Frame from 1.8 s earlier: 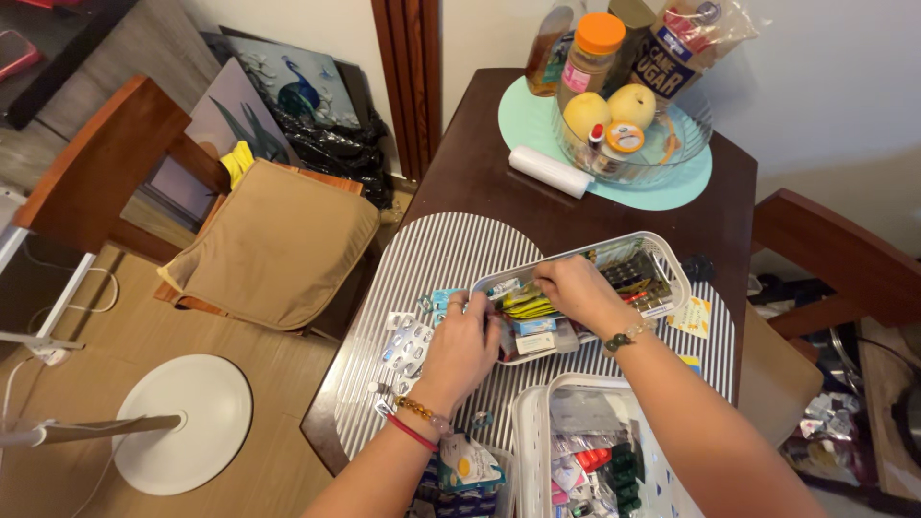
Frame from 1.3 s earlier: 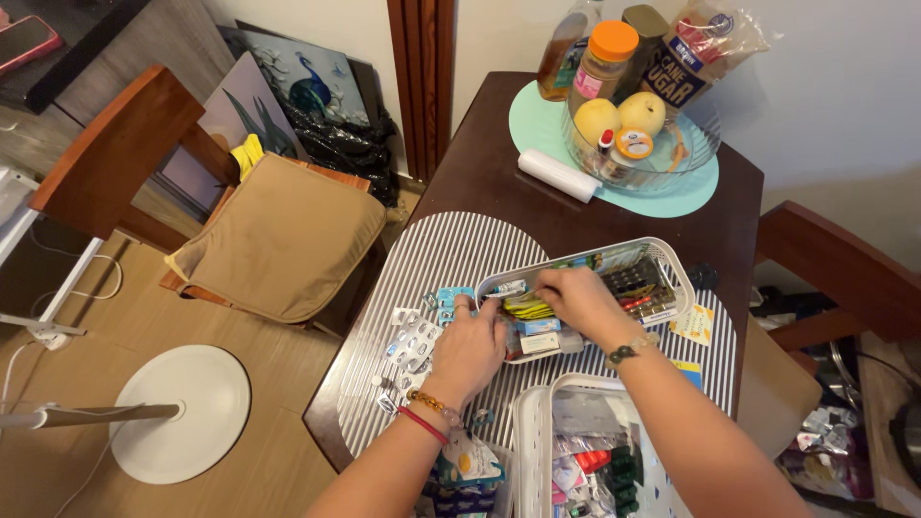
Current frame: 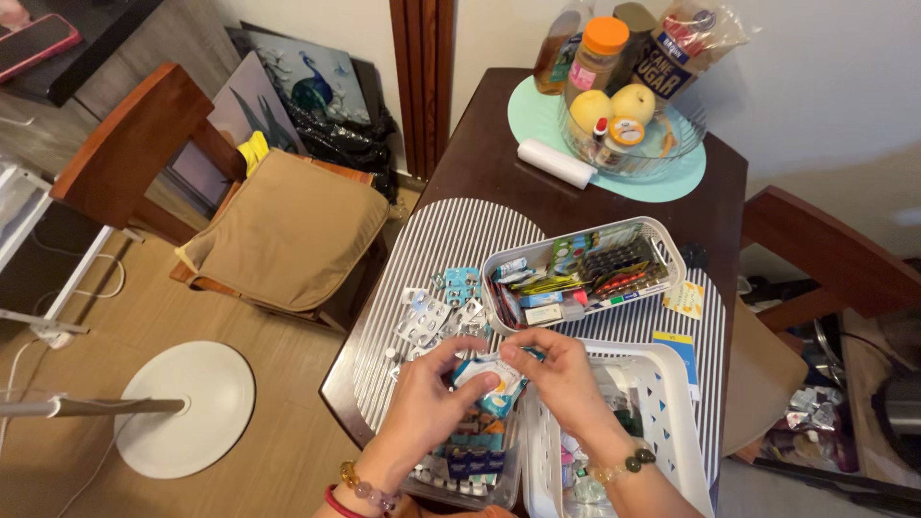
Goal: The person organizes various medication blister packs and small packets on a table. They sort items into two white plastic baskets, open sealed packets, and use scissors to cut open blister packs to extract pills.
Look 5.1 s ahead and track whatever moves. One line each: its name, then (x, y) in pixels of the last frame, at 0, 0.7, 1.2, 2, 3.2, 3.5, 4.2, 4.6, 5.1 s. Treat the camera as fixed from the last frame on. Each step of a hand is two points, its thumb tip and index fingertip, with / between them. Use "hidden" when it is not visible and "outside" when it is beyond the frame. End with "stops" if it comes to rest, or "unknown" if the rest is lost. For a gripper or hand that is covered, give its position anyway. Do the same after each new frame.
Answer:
teal and white sachet: (489, 383) (510, 270) stops
red-orange medicine packet: hidden hidden hidden hidden (519, 299) (519, 302) (521, 292) (529, 285) (552, 237)
left hand: (498, 377)/(483, 346) (477, 359)/(475, 331) (514, 320)/(506, 288) (498, 312)/(481, 267) (494, 347)/(513, 322) (490, 349)/(511, 324) (490, 343)/(494, 331) (487, 339)/(489, 329) (536, 253)/(537, 243)
right hand: (504, 353)/(501, 349) (596, 262)/(590, 253) (549, 266)/(544, 260) (510, 305)/(528, 291) (522, 298)/(531, 286) (525, 297)/(535, 290) (528, 287)/(536, 286) (535, 286)/(531, 262) (586, 244)/(589, 215)

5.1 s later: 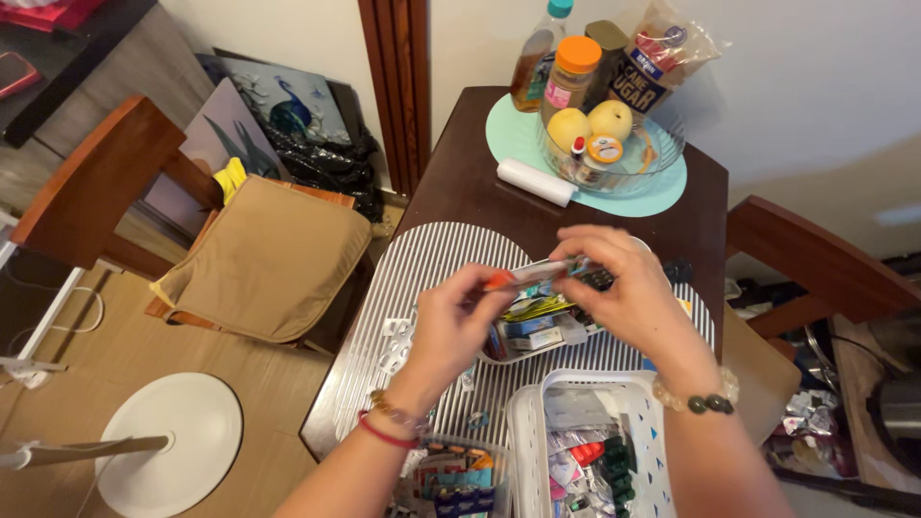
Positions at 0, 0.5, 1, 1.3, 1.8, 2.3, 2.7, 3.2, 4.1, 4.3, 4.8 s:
red-orange medicine packet: (524, 276) (551, 295) (600, 276) (628, 295) (581, 296) (574, 308) (545, 338) hidden hidden hidden hidden
bunch of small medicine boxes: (535, 335) (535, 335) hidden hidden hidden hidden hidden hidden (604, 335) (621, 365) (653, 407)
left hand: (509, 293)/(510, 280) (507, 336)/(509, 317) (559, 352)/(570, 309) (571, 311)/(566, 295) (530, 340)/(560, 299) (524, 341)/(539, 316) (523, 339)/(542, 325) (516, 346)/(527, 323) (574, 358)/(570, 289) (597, 394)/(608, 326) (587, 459)/(577, 396)
right hand: (560, 283)/(560, 254) (607, 286)/(583, 271) (624, 287)/(622, 268) (647, 315)/(635, 290) (597, 310)/(592, 293) (589, 327)/(583, 314) (578, 331)/(558, 325) (544, 346)/(561, 335) (610, 367)/(624, 282) (622, 381)/(629, 324) (655, 426)/(656, 381)

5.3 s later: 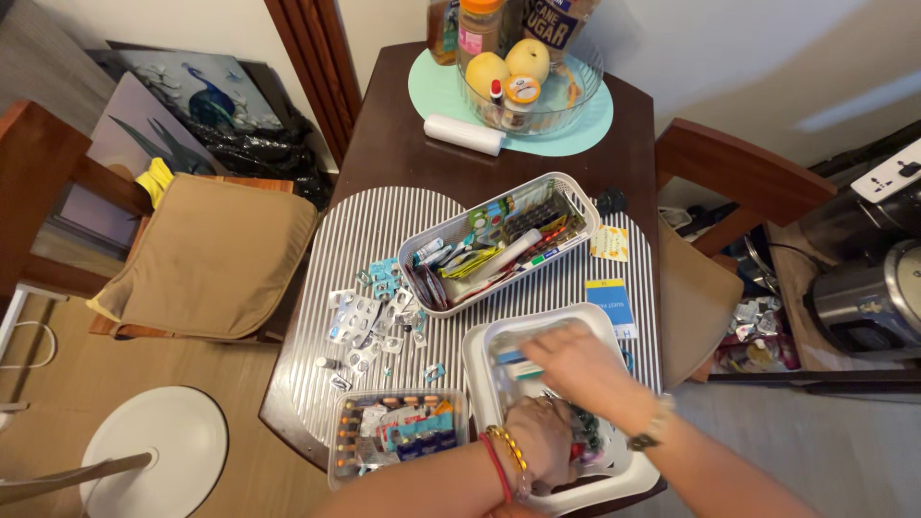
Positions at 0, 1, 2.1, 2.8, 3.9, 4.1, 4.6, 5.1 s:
bunch of small medicine boxes: (521, 361) (517, 340) stops
long white tube: (511, 252) (511, 252) (595, 311) (562, 354) (558, 337) stops
left hand: (563, 460)/(552, 407) (488, 367)/(472, 317) (447, 256)/(448, 257) (434, 263)/(435, 263) (432, 258)/(438, 249) (426, 250)/(432, 237) (394, 237)/(394, 232) (405, 248)/(405, 240)
right hand: (550, 379)/(529, 349) (576, 356)/(552, 352) (620, 320)/(617, 299) (582, 385)/(580, 381) (484, 262)/(459, 247) (500, 213)/(489, 210) (459, 232)/(448, 229) (523, 205)/(518, 199)

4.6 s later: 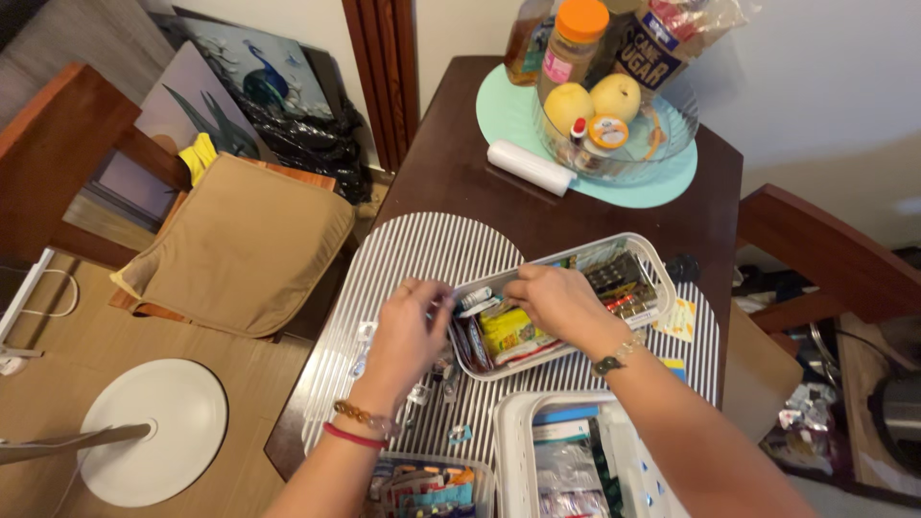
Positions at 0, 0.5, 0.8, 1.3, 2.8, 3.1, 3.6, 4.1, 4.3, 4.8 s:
dark blister pack: (612, 275) (612, 275) (612, 275) hidden (602, 283) (593, 288) (587, 299) (546, 297) hidden hidden
bunch of yellow sachets: (509, 331) (509, 331) (526, 321) (523, 323) (538, 320) stops
left hand: (452, 303)/(452, 297) (463, 322)/(464, 312) (505, 349)/(498, 334) (496, 352)/(488, 349) (528, 343)/(525, 332) (527, 344)/(518, 346) (526, 320)/(529, 311) (505, 332)/(508, 326) (498, 316)/(506, 296) (498, 323)/(506, 316)
right hand: (521, 302)/(509, 295) (599, 283)/(593, 275) (559, 322)/(563, 315) (563, 318)/(569, 313) (640, 280)/(640, 273) (625, 289)/(626, 281) (612, 288)/(600, 270) (561, 310)/(557, 289) (565, 308)/(561, 290) (569, 290)/(563, 269)

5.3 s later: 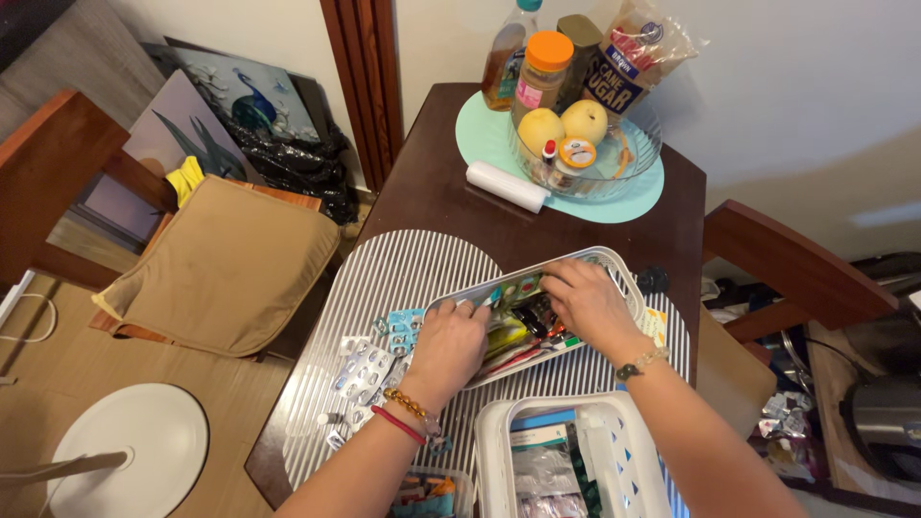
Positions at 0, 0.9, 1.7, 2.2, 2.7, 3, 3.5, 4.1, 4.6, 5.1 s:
green and blue printed packet: (521, 288) (590, 286) (670, 323) (581, 262) (544, 257) (530, 273) (528, 287) hidden hidden hidden
left hand: (478, 332)/(482, 317) (586, 289)/(574, 248) (498, 307)/(493, 305) (510, 340)/(500, 319) (544, 327)/(522, 289) (556, 339)/(524, 309) (519, 346)/(520, 303) (447, 310)/(446, 303) (441, 314)/(443, 306) (443, 323)/(448, 312)
right hand: (554, 303)/(544, 283) (611, 281)/(610, 251) (675, 355)/(686, 319) (600, 276)/(592, 251) (568, 259)/(553, 243) (578, 272)/(551, 261) (559, 282)/(552, 276) (509, 328)/(491, 305) (483, 308)/(488, 292) (480, 317)/(488, 302)

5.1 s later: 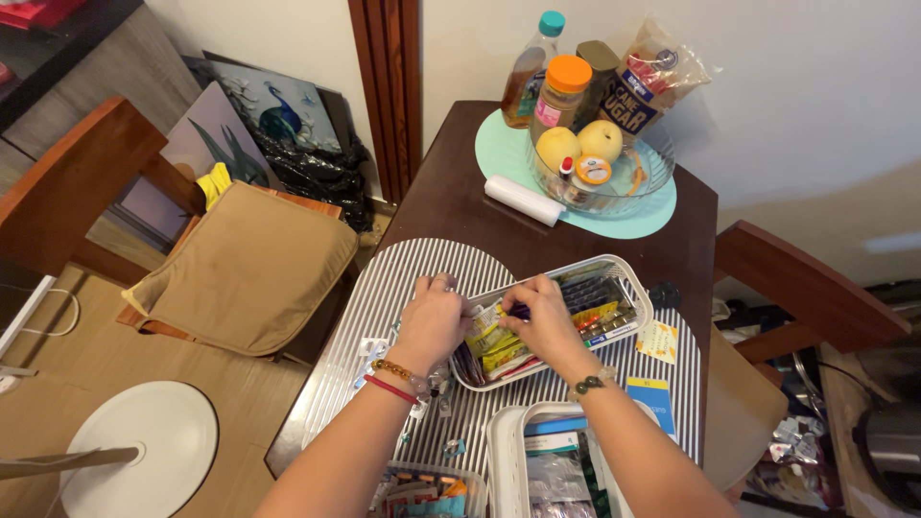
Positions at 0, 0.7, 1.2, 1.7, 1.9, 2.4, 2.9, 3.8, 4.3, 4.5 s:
bunch of yellow sachets: (494, 340) (499, 334) (508, 345) (532, 327) (539, 330) (532, 322) (519, 322) (504, 330) stops
left hand: (465, 325)/(470, 314) (460, 339)/(474, 329) (480, 334)/(480, 323) (508, 336)/(511, 330) (519, 331)/(522, 323) (537, 355)/(517, 334) (516, 361)/(523, 360) (542, 360)/(557, 353) (557, 324)/(557, 321) (558, 319)/(559, 316)
right hand: (501, 320)/(510, 307) (510, 313)/(516, 304) (522, 309)/(517, 286) (545, 304)/(539, 295) (549, 302)/(537, 296) (617, 315)/(608, 307) (605, 309)/(605, 307) (635, 282)/(627, 271) (641, 280)/(637, 270) (650, 279)/(647, 269)

